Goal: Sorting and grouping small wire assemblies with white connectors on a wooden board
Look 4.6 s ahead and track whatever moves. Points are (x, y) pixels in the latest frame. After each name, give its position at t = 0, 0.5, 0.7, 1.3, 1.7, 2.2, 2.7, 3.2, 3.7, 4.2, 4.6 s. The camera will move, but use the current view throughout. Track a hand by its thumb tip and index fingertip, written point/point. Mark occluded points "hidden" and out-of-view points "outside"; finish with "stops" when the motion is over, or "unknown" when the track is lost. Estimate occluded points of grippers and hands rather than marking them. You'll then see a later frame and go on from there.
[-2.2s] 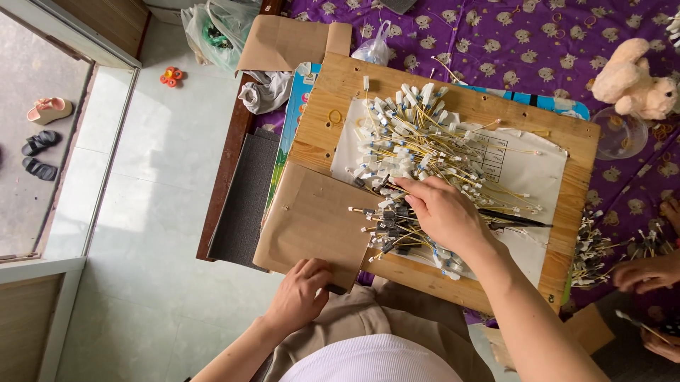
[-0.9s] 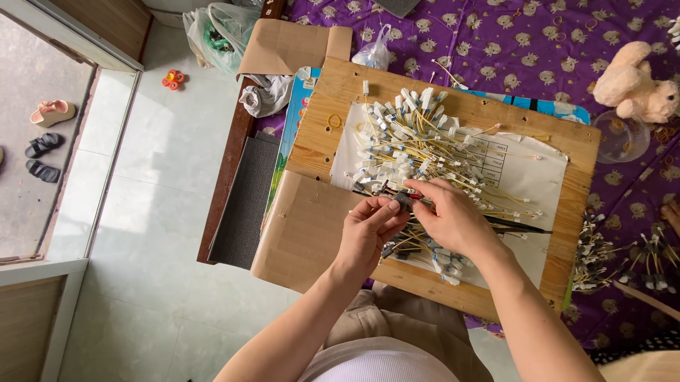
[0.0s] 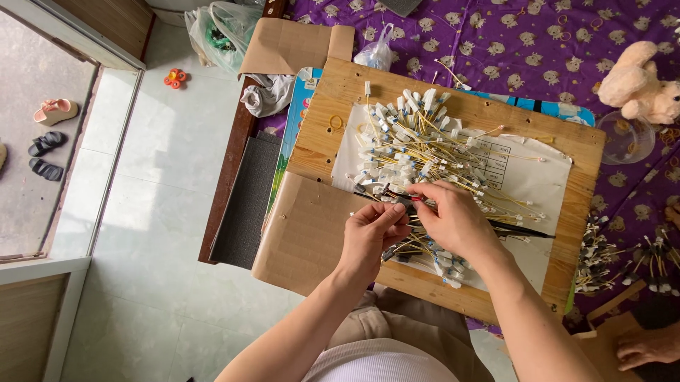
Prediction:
small gray foam strip: (404, 205) (406, 205) (406, 206) (407, 207) (404, 209) (402, 188) (404, 221) (396, 217) (396, 216) (399, 219) hidden
yellow wire with white connectors: hidden hidden hidden hidden hidden (411, 202) (410, 213) (408, 222) (408, 219) (410, 221) (413, 225)
left hand: (403, 205)/(399, 211) (403, 205)/(400, 209) (402, 202)/(399, 209) (404, 201)/(401, 209) (405, 197)/(400, 206) (369, 181)/(406, 197) (400, 221)/(399, 206) (376, 197)/(396, 202) (392, 235)/(391, 175) (402, 235)/(400, 182) (400, 232)/(406, 209)
right hand: (417, 201)/(411, 187) (419, 202)/(411, 191) (419, 203)/(411, 191) (418, 202)/(411, 191) (416, 207)/(411, 190) (411, 202)/(410, 206) (410, 211)/(410, 218) (410, 220)/(407, 222) (407, 216)/(406, 223) (407, 218)/(406, 227) (408, 229)/(411, 240)

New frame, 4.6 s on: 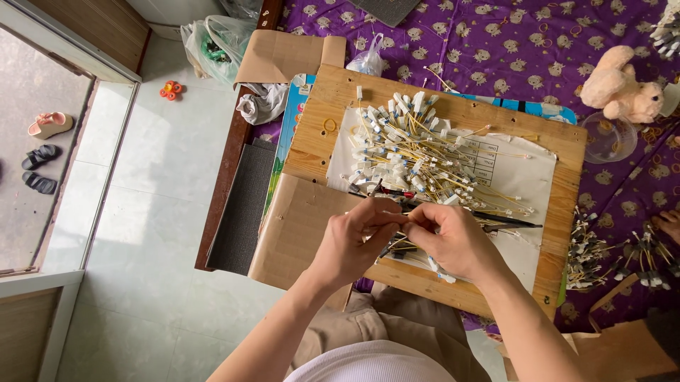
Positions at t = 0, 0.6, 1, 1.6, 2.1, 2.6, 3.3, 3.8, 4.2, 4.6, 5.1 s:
brown backing paper sheet: (300, 236) (312, 243) (319, 246) (320, 245) (320, 245) (317, 248) (331, 246) (320, 249) stops
bundle of foam-wrapped wires: (412, 250) (412, 250) (412, 250) (412, 210) (406, 224) (422, 237) (418, 257) (465, 256) (557, 264) (647, 278) (594, 250)
left hand: (394, 228)/(399, 205) (277, 225)/(267, 210) (286, 224)/(275, 217) (289, 220)/(276, 217) (286, 220)/(275, 221) (282, 212)/(273, 200) (355, 182)/(348, 184) (362, 245)/(371, 238) (430, 220)/(425, 195) (346, 201)/(346, 194) (295, 223)/(293, 217)
right hand: (401, 225)/(404, 236) (420, 249)/(422, 223) (407, 255)/(399, 214) (414, 269)/(403, 228) (427, 263)/(411, 223) (418, 256)/(423, 239) (413, 253)/(402, 249) (433, 256)/(409, 237) (515, 283)/(509, 258) (622, 272)/(631, 272) (612, 254)/(649, 278)

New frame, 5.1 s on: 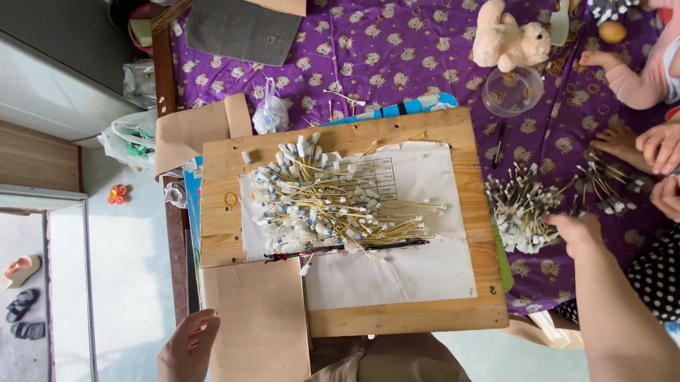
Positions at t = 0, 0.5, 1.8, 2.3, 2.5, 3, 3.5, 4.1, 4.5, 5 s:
gray scored foam sheet: hidden hidden outside (251, 306) (249, 302) (247, 303) (243, 297) (241, 304) stops
small gray foam strip: hidden hidden hidden hidden hidden hidden (242, 237) (237, 280) (284, 269) (294, 262)
yellow wire with white connectors: hidden hidden hidden hidden hidden hidden (297, 189) (286, 268) (304, 253) (302, 256)
left hand: (214, 323)/(213, 316) (216, 325)/(206, 314) outside (211, 276)/(216, 253) (251, 250)/(239, 229) (257, 244)/(248, 239) (254, 243)/(236, 248) (231, 287)/(230, 283) (284, 274)/(277, 274) (291, 262)/(290, 265)
right hand: (543, 215)/(587, 224) (505, 252)/(495, 261) (490, 236)/(492, 248) (488, 230)/(491, 244) (476, 175)/(478, 163) (285, 200)/(281, 198) (292, 183)/(293, 178) (278, 263)/(279, 258) (303, 257)/(294, 249) (301, 261)/(291, 250)

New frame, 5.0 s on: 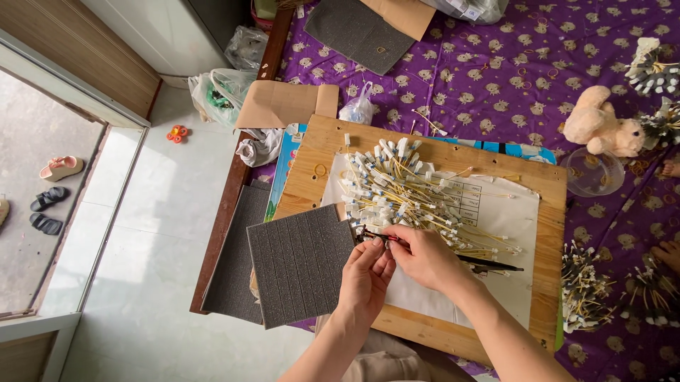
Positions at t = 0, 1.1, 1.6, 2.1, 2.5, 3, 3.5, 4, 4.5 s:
small gray foam strip: (380, 243) (413, 277) (415, 278) (419, 286) (432, 287) (445, 288) (455, 289) (464, 291) hidden
yellow wire with white connectors: (393, 240) (433, 270) (440, 291) (443, 293) (441, 305) (440, 302) (475, 294) (500, 306) (500, 306)
yellow wire with white connectors: hidden hidden hidden hidden hidden hidden hidden (532, 250) (380, 235)
left hand: (378, 242)/(374, 245) (412, 273)/(405, 266) (386, 253)/(404, 249) (417, 297)/(419, 258) (427, 299)/(429, 274) (427, 297)/(433, 293) (369, 184)/(360, 174) (338, 169)/(342, 163) (356, 228)/(362, 224)
right hand: (394, 244)/(381, 231) (428, 275)/(427, 282) (430, 291)/(428, 296) (428, 288)/(432, 302) (430, 298)/(430, 307) (427, 307)/(429, 315) (465, 297)/(472, 288) (534, 264)/(538, 255) (385, 238)/(383, 230)

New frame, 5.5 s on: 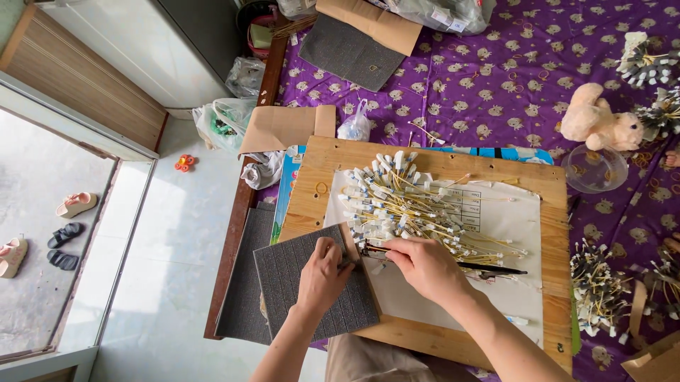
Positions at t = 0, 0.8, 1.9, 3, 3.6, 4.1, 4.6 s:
small gray foam strip: (346, 260) (379, 259) (384, 249) (397, 271) (413, 284) (440, 291) (444, 288)
yellow wire with white connectors: (385, 250) (388, 250) (394, 249) (412, 274) (423, 287) (457, 286) (461, 285)
left hand: (352, 268)/(337, 266) (379, 265)/(372, 264) (370, 261)/(389, 274) (380, 274)/(385, 241) (422, 292)/(418, 274) (436, 297)/(439, 286) (406, 286)/(409, 284)
right hand: (390, 251)/(385, 247) (394, 255)/(382, 245) (396, 246)/(394, 253) (412, 279)/(417, 287) (431, 288)/(431, 303) (493, 255)/(496, 236) (495, 241)/(488, 236)

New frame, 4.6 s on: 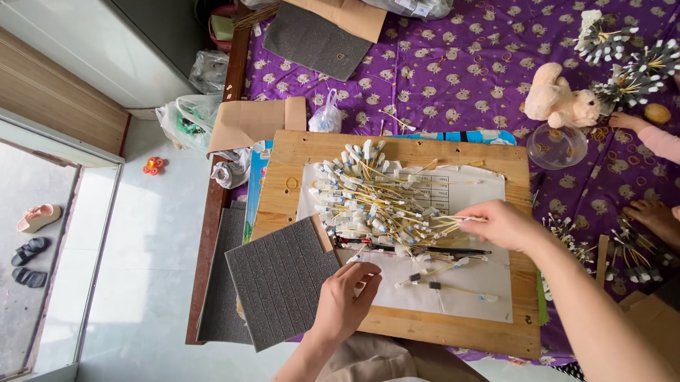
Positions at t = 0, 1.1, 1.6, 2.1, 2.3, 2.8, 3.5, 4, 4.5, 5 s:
small bunch of yellow wires: (452, 220) (440, 173) (449, 228) (471, 212) (504, 171) (445, 150) (370, 217) (390, 337) (388, 340) (395, 345)
left hand: (376, 278)/(379, 275) (440, 191)/(432, 202) (456, 246)/(447, 228) (486, 212)/(475, 213) (514, 177)/(494, 181) (469, 113)/(475, 139) (369, 172)/(373, 199) (406, 326)/(412, 356) (398, 316)/(392, 330) (387, 301)/(363, 277)
right hand: (461, 226)/(456, 221) outside (553, 166)/(539, 154) outside (645, 368)/(634, 328) (485, 193)/(449, 184) (408, 269)/(394, 272) (401, 304)/(373, 323) (381, 351)/(372, 328) (379, 354)/(371, 360)

